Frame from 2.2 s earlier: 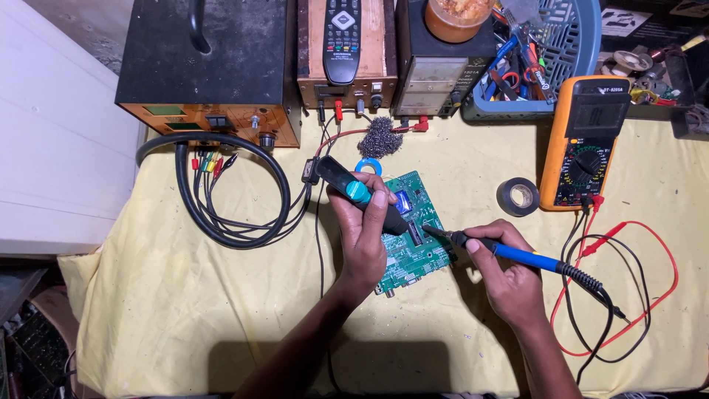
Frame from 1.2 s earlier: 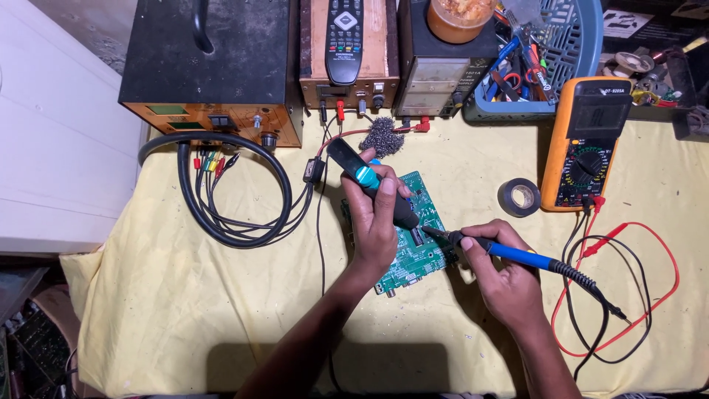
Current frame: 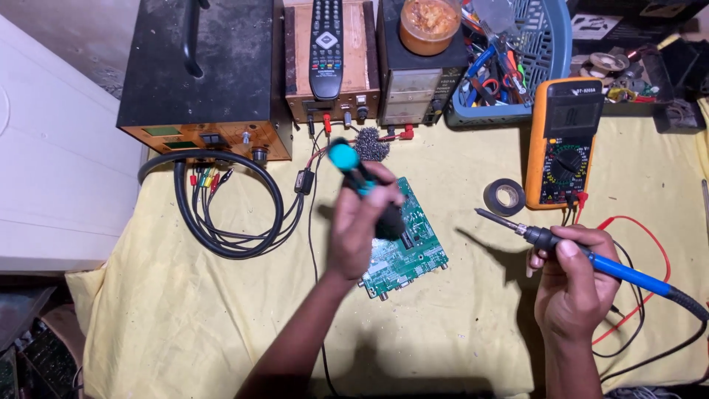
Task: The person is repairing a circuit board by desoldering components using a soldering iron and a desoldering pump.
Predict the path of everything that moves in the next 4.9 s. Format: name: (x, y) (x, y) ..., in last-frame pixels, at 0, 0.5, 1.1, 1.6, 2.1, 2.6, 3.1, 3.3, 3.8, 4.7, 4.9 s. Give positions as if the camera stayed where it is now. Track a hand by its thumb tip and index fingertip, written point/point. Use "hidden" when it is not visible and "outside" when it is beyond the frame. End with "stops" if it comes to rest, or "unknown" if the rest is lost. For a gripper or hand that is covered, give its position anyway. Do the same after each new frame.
blue-handled soldering iron: (582, 256) (589, 292) outside outside outside outside stops
black and teal desoldering pump: (369, 194) (310, 249) (325, 259) (281, 268) (308, 271) (434, 261) (506, 253) (505, 253) (518, 263) stops
blue-handled cutting pliers: (481, 61) (481, 61) (481, 61) (481, 61) (481, 61) (481, 61) (481, 61) (481, 61) (481, 61) (483, 58) (505, 28)
left hand: (382, 194)/(386, 177) (287, 230)/(314, 226) (327, 250)/(330, 226) (272, 255)/(296, 255) (314, 261)/(319, 244) (426, 250)/(424, 241) (406, 291)/(372, 199) (404, 297)/(377, 203) (402, 300)/(386, 205) (404, 300)/(386, 207) (409, 303)/(384, 207)
right hand: (565, 244)/(561, 235) (575, 282)/(572, 271) outside outside outside/(707, 95) (481, 274)/(451, 230) (485, 263)/(498, 252) (482, 264)/(502, 240) (529, 134)/(524, 127) (494, 32)/(517, 41) (528, 14)/(539, 11)

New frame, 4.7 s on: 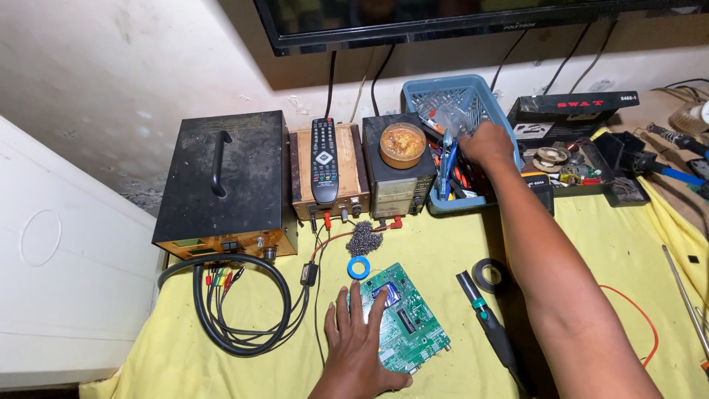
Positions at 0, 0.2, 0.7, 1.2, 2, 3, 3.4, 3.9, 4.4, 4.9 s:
green circuit board: (397, 320) (399, 323) (383, 322) (370, 300) (375, 308) (381, 312) (381, 311) (389, 312) (395, 317) (397, 317)
blue-handled cutting pliers: (452, 153) (465, 132) (520, 129) (479, 277) (424, 289) (426, 292) (428, 291) (425, 294) (415, 294) (417, 295)
left hand: (411, 384)/(384, 289) (415, 386)/(382, 290) (375, 362)/(372, 294) (324, 315)/(385, 294) (320, 319)/(400, 301) (324, 316)/(410, 307) (327, 318)/(405, 304) (354, 326)/(395, 303) (371, 336)/(404, 310) (373, 335)/(402, 303)
right hand: (457, 135)/(476, 140) (480, 123)/(488, 121) (554, 122)/(548, 127) (476, 290)/(447, 258) (430, 300)/(429, 274) (435, 305)/(429, 280) (436, 301)/(427, 277) (439, 308)/(436, 283) (442, 294)/(432, 286) (443, 295)/(434, 287)

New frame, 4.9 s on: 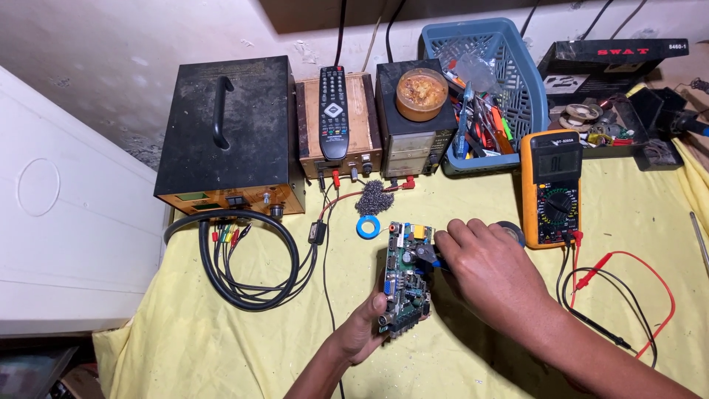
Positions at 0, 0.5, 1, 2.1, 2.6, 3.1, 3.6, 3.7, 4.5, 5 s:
green circuit board: (408, 278) (408, 278) (408, 277) (412, 281) (417, 294) (416, 296) (417, 296) (417, 297) (394, 287) (384, 286)
blue-handled cutting pliers: (430, 257) (429, 257) (429, 256) (430, 259) (433, 266) (430, 268) (431, 264) (430, 264) (434, 264) (414, 262)
left hand: (384, 296)/(413, 265) (382, 296)/(413, 275) (381, 293)/(420, 278) (398, 226)/(407, 235) (409, 235)/(408, 247) (404, 237)/(404, 250) (407, 239)/(407, 251) (408, 239)/(408, 251) (377, 241)/(396, 221) (360, 240)/(371, 223)
right hand: (457, 258)/(448, 249) (448, 264)/(446, 246) (442, 261)/(444, 245) (444, 257)/(447, 251) (448, 270)/(448, 258) (446, 273)/(443, 259) (448, 268)/(448, 258) (448, 268)/(448, 257) (439, 274)/(439, 252) (433, 276)/(420, 243)

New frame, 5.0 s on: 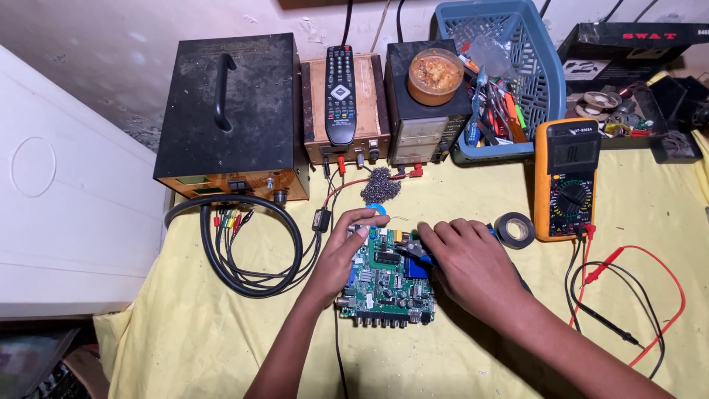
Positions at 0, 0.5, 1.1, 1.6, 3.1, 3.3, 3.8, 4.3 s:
green circuit board: (388, 277) (386, 279) (385, 279) (386, 278) (391, 277) (393, 276) (393, 274) (403, 257)
blue-handled cutting pliers: (419, 253) (411, 252) (409, 253) (409, 253) (415, 252) (418, 254) (425, 250) (480, 240)
left hand: (364, 230)/(376, 213) (365, 230)/(377, 213) (365, 231)/(378, 215) (360, 225)/(379, 224) (357, 227)/(376, 226) (358, 226)/(377, 225) (354, 227)/(372, 224) (339, 232)/(357, 213)
right hand: (438, 268)/(425, 234) (432, 255)/(423, 239) (429, 256)/(421, 240) (430, 258)/(421, 241) (434, 258)/(424, 240) (431, 264)/(423, 243) (440, 262)/(430, 235) (455, 252)/(457, 237)

